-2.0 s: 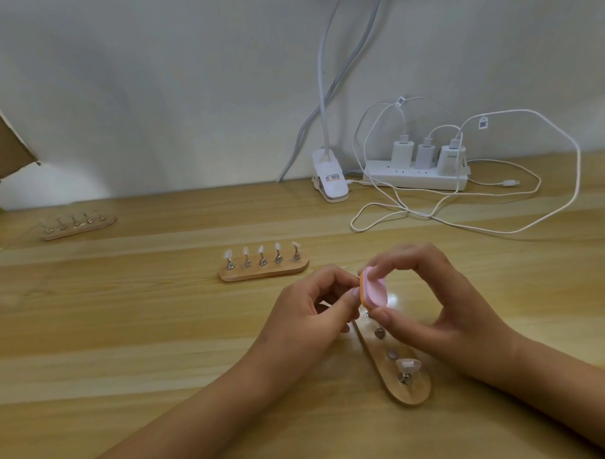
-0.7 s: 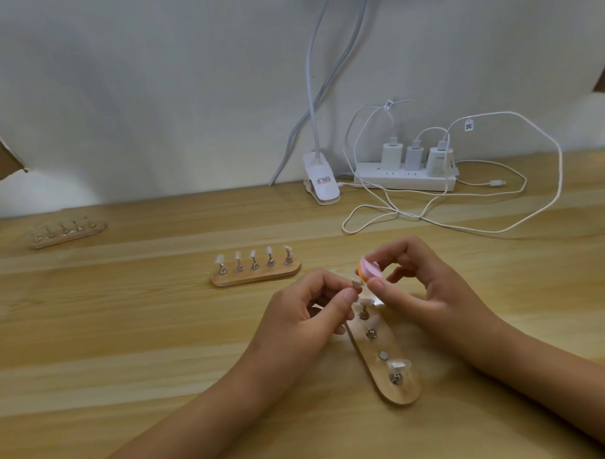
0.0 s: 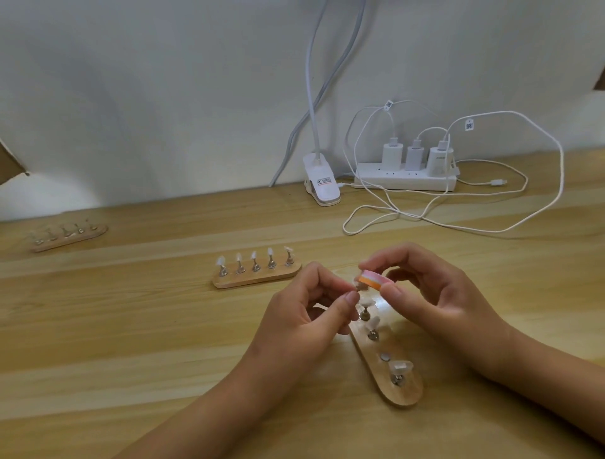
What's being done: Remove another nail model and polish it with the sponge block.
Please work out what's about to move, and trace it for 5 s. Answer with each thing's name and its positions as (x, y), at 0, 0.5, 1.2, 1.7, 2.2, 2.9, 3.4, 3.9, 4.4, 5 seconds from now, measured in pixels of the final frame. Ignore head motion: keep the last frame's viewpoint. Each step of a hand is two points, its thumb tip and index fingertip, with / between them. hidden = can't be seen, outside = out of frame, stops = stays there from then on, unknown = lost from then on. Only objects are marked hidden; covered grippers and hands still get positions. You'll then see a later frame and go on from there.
pink and orange sponge block: (373, 280) (370, 278) (368, 281) (371, 279) (368, 280) (371, 277) (384, 270) (378, 289) (372, 295) (387, 254)
left hand: (357, 297)/(351, 299) (359, 300)/(353, 301) (361, 302)/(357, 300) (359, 298)/(353, 301) (359, 298)/(357, 300) (355, 297)/(352, 301) (356, 296)/(368, 289) (358, 299)/(358, 305) (353, 302)/(352, 314) (353, 293)/(361, 287)
right hand: (377, 287)/(363, 269) (377, 283)/(367, 276) (377, 287)/(364, 276) (371, 291)/(369, 276) (383, 287)/(370, 279) (383, 282)/(370, 273) (380, 294)/(384, 239) (370, 311)/(365, 264) (368, 315)/(356, 269) (389, 265)/(377, 230)

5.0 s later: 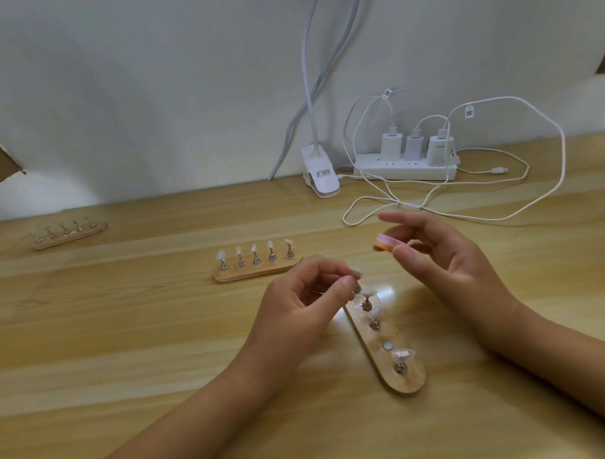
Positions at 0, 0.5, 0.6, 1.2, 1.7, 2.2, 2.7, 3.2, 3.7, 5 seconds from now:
pink and orange sponge block: (389, 244) (376, 271) (377, 276) (371, 275) (379, 283) (375, 277) (374, 281) (375, 284) (382, 263) (390, 245)
nail model on metal peg: (355, 274) (360, 276) (359, 278) (358, 281) (362, 285) (369, 289) (362, 288) (367, 291) (372, 294) (405, 337)
left hand: (354, 283)/(362, 277) (360, 286)/(360, 279) (363, 288)/(361, 280) (358, 286)/(355, 283) (360, 286)/(355, 283) (363, 290)/(357, 287) (358, 290)/(355, 286) (361, 289)/(358, 285) (360, 294)/(359, 288) (405, 333)/(393, 334)
right hand: (390, 255)/(378, 220) (383, 284)/(374, 247) (381, 288)/(376, 259) (378, 287)/(368, 260) (381, 289)/(374, 269) (382, 283)/(376, 269) (376, 273)/(376, 269) (376, 287)/(374, 270) (373, 265)/(383, 258) (390, 242)/(385, 238)

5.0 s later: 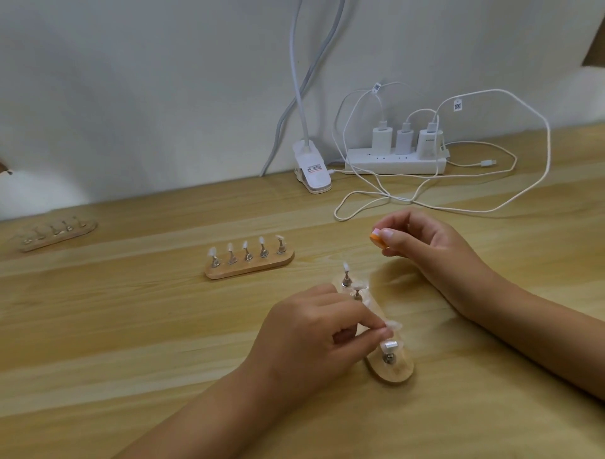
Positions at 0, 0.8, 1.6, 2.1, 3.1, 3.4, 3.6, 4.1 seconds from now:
pink and orange sponge block: (378, 238) (386, 228) (392, 210) (392, 214) (363, 258) (361, 266) (363, 258) (363, 251)
nail model on metal peg: (391, 327) (359, 311) stops
nail model on metal peg: (389, 352) (389, 352) (406, 370) (433, 383) hidden hidden hidden (350, 269)
oval wooden nail stand: (374, 330) (371, 327) (370, 323) (367, 318) (356, 314) stops
left hand: (393, 324)/(381, 325) (391, 347)/(378, 341) (394, 356)/(389, 360) (420, 380)/(414, 374) (354, 280)/(358, 274) (356, 277)/(357, 275) (353, 279)/(355, 278) (352, 280)/(350, 282)
right hand: (379, 235)/(374, 231) (390, 226)/(380, 204) (407, 207)/(386, 202) (412, 212)/(376, 200) (365, 272)/(357, 238) (363, 285)/(356, 229) (365, 275)/(355, 236) (365, 268)/(355, 235)

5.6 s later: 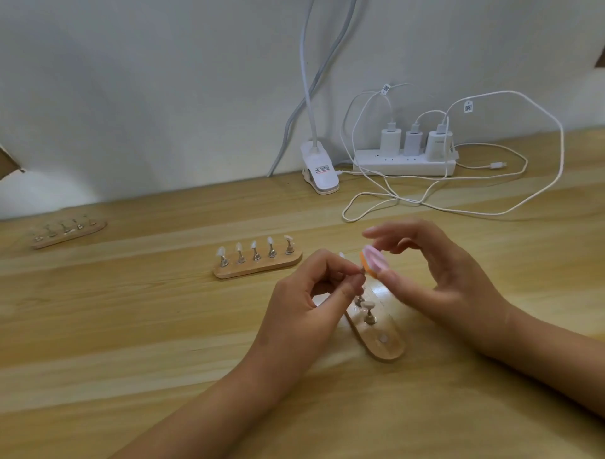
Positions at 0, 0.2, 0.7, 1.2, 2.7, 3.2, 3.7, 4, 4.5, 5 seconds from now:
pink and orange sponge block: (373, 261) (380, 267) (376, 268) (374, 270) (390, 247) (375, 253) (385, 258) (379, 244) (381, 256) (379, 264)
left hand: (363, 280)/(364, 279) (362, 280)/(366, 280) (364, 285)/(368, 285) (366, 286)/(369, 287) (364, 279)/(364, 281) (358, 276)/(355, 279) (364, 279)/(361, 282) (360, 277)/(361, 273) (362, 273)/(363, 266) (361, 278)/(359, 279)
right hand: (367, 274)/(364, 240) (382, 270)/(381, 252) (379, 270)/(372, 260) (375, 275)/(374, 262) (381, 252)/(372, 241) (365, 269)/(367, 243) (379, 268)/(372, 241) (372, 260)/(371, 222) (381, 274)/(370, 227) (378, 283)/(369, 244)

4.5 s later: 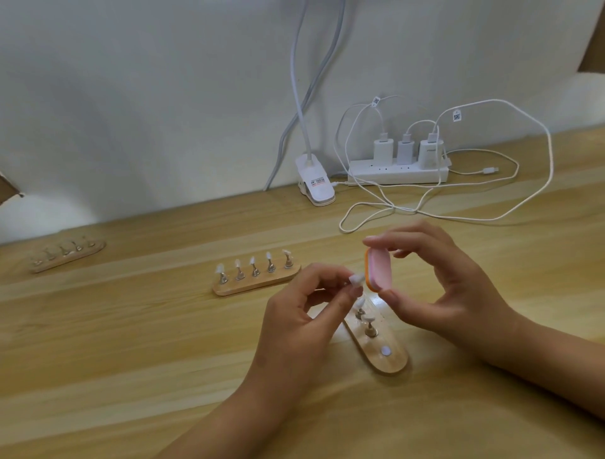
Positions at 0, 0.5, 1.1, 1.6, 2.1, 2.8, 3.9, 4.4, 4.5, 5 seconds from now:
pink and orange sponge block: (378, 269) (377, 277) (376, 271) (376, 267) (377, 267) (378, 275) (375, 277) (380, 276) (389, 282) (385, 278)
nail model on metal peg: (356, 280) (355, 280) (362, 286) (363, 284) (359, 281) (356, 280) (375, 295) (378, 297) (378, 297) (373, 293)
left hand: (360, 287)/(361, 280) (360, 292)/(358, 292) (363, 297)/(365, 299) (365, 296)/(364, 297) (364, 293)/(362, 293) (360, 291)/(358, 292) (374, 300)/(374, 296) (381, 303)/(374, 302) (381, 302)/(371, 303) (372, 302)/(362, 296)
right hand: (379, 287)/(366, 240) (377, 296)/(366, 257) (377, 287)/(359, 247) (378, 286)/(359, 249) (379, 286)/(361, 249) (378, 284)/(359, 255) (379, 278)/(376, 277) (383, 280)/(376, 279) (389, 278)/(378, 277) (389, 272)/(375, 271)

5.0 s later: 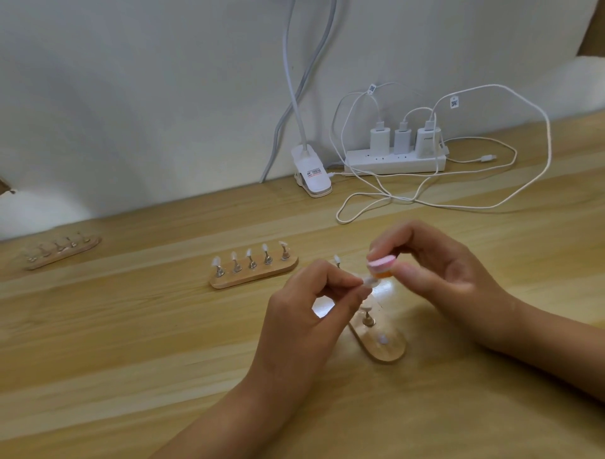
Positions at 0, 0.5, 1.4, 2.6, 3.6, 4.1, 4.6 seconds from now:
pink and orange sponge block: (382, 266) (381, 273) (376, 259) (378, 248) (368, 259) (378, 256) (377, 253)
nail model on metal peg: (370, 282) (371, 286) (367, 280) (355, 268) (349, 267) (357, 266) (360, 272)
left hand: (368, 291)/(359, 285) (370, 291)/(358, 287) (365, 288)/(356, 283) (353, 279)/(353, 278) (349, 280)/(350, 282) (357, 275)/(363, 269) (360, 284)/(360, 273)
right hand: (386, 260)/(372, 260) (384, 266)/(368, 265) (385, 262)/(372, 256) (379, 268)/(369, 223) (367, 277)/(357, 241) (379, 274)/(371, 225) (386, 266)/(378, 241)

